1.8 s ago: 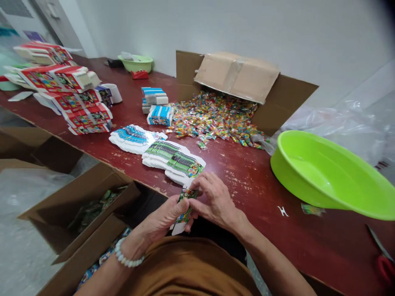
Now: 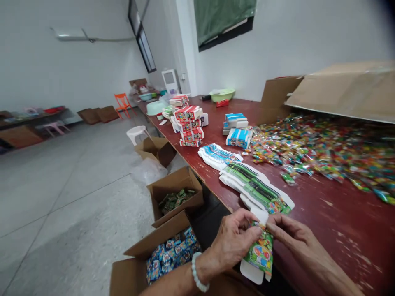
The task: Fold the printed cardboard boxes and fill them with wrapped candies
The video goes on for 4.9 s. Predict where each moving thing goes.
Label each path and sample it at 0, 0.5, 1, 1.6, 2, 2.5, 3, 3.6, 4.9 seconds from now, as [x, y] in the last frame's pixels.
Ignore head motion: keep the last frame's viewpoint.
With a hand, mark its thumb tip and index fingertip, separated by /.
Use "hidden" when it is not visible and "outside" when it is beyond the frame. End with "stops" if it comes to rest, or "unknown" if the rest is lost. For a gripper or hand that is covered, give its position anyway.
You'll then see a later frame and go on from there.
green printed candy box: [260, 251] [261, 236] [266, 234] [261, 231] [259, 249] [229, 234] [253, 233] [253, 236] hidden
small wrapped candy: [288, 178] [288, 178] [288, 178] [288, 178] [291, 175] [297, 201] hidden hidden hidden
left hand: [270, 234]/[264, 227] [260, 208]/[271, 225] [265, 211]/[271, 238] [259, 210]/[270, 219] [261, 236]/[262, 237] [235, 239]/[234, 235] [259, 234]/[256, 217] [254, 206]/[262, 212] [218, 182]/[211, 171]
right hand: [270, 225]/[271, 231] [274, 221]/[272, 224] [272, 218]/[272, 220] [270, 223]/[271, 228] [289, 179]/[286, 174] [304, 193]/[294, 192] [272, 215]/[269, 209] [262, 227]/[255, 227] [279, 205]/[293, 199]

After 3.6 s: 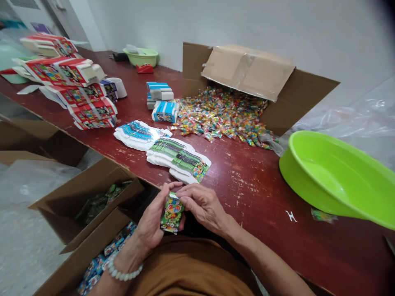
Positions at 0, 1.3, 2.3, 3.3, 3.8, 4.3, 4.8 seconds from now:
green printed candy box: [199, 170] [200, 171] [187, 214] [193, 197] [190, 205] [185, 206] [186, 204]
left hand: [174, 183]/[184, 183] [137, 171]/[127, 159] [198, 199]/[199, 212] [196, 198]/[182, 180] [191, 189]/[190, 189] [187, 181]/[197, 194] [187, 181]/[199, 200]
right hand: [181, 199]/[176, 203] [199, 170]/[208, 162] [199, 201]/[199, 199] [197, 187]/[197, 175] [195, 187]/[199, 184] [194, 189]/[193, 192] [193, 186]/[194, 188]

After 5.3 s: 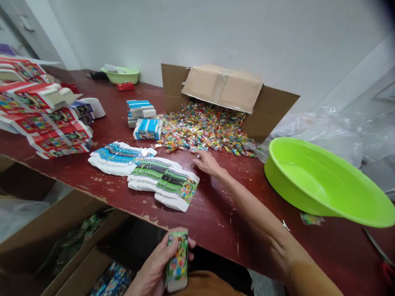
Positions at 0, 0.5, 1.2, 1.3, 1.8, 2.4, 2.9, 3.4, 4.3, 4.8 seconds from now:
green printed candy box: [177, 259] [147, 255] [169, 235] [170, 235] [172, 242] [167, 251] [166, 249] [165, 246] hidden hidden
green printed candy box: [188, 190] [188, 190] [188, 190] [188, 190] [188, 190] [188, 190] [188, 190] [188, 190] [190, 189] [177, 245]
small wrapped candy: [197, 155] [203, 167] [176, 216] [176, 222] hidden hidden hidden hidden hidden hidden
left hand: [180, 237]/[183, 232] [155, 244]/[157, 243] [178, 233]/[175, 215] [178, 236]/[176, 216] [178, 232]/[176, 211] [168, 215]/[178, 207] [162, 213]/[183, 210] [167, 212]/[183, 212] [129, 203]/[115, 190] [180, 231]/[193, 236]
right hand: [193, 162]/[190, 157] [202, 165]/[197, 164] [180, 210]/[178, 202] [179, 216]/[179, 215] [182, 215]/[180, 212] [174, 233]/[172, 234] [169, 226]/[171, 229] [171, 227]/[176, 232] [192, 186]/[201, 181] [184, 223]/[186, 208]

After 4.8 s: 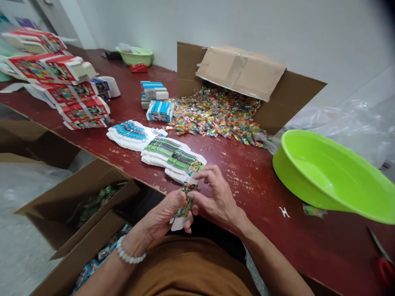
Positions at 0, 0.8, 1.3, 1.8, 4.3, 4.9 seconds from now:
green printed candy box: [184, 206] [180, 193] [182, 209] [172, 216] [172, 203] [193, 205]
left hand: [187, 194]/[198, 204] [195, 198]/[191, 196] [188, 195]/[185, 189] [175, 183]/[192, 194] [179, 203]/[174, 192] [201, 199]/[198, 186]
right hand: [190, 192]/[193, 179] [187, 191]/[192, 194] [191, 189]/[193, 190] [184, 193]/[185, 193] [223, 138]/[221, 140] [207, 169]/[199, 168]

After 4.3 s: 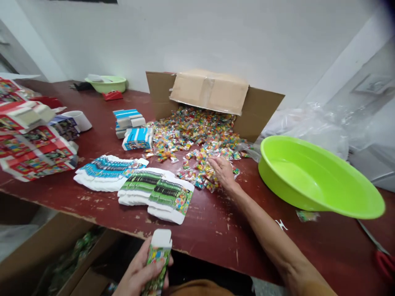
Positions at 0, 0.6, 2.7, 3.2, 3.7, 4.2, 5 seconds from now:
green printed candy box: [157, 265] [179, 257] hidden hidden hidden hidden hidden
green printed candy box: [181, 200] [181, 200] [181, 200] [184, 208] [177, 257] [176, 271] [175, 246]
left hand: [168, 254]/[163, 235] [191, 248]/[187, 226] unknown
right hand: [208, 159]/[206, 160] [193, 207]/[185, 204] [184, 202]/[189, 186] [189, 201]/[193, 196] [187, 228]/[190, 226] [193, 246]/[188, 233] [187, 229]/[184, 232]

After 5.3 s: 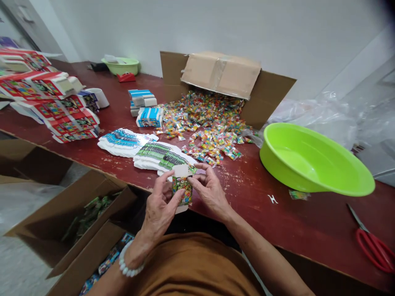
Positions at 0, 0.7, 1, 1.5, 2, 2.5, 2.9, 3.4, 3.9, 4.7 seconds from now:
green printed candy box: [181, 190] [178, 201] [178, 204] [179, 204] [180, 206] [180, 201] [181, 209] [160, 219] [175, 206] [174, 208]
small wrapped candy: hidden hidden hidden hidden hidden hidden [209, 161] [204, 175] [177, 193] hidden
left hand: [187, 190]/[174, 172] [179, 179]/[183, 182] [176, 177]/[190, 186] [177, 180]/[188, 176] [182, 182]/[188, 178] [181, 179]/[188, 175] [183, 197]/[182, 192] [164, 223]/[166, 218] [180, 212]/[182, 195] [177, 189]/[183, 187]
right hand: [189, 179]/[191, 170] [184, 185]/[184, 186] [182, 184]/[182, 185] [185, 184]/[189, 189] [185, 189]/[186, 194] [186, 187]/[189, 194] [207, 163]/[207, 162] [206, 173]/[205, 175] [183, 191]/[183, 184] [180, 194]/[180, 193]

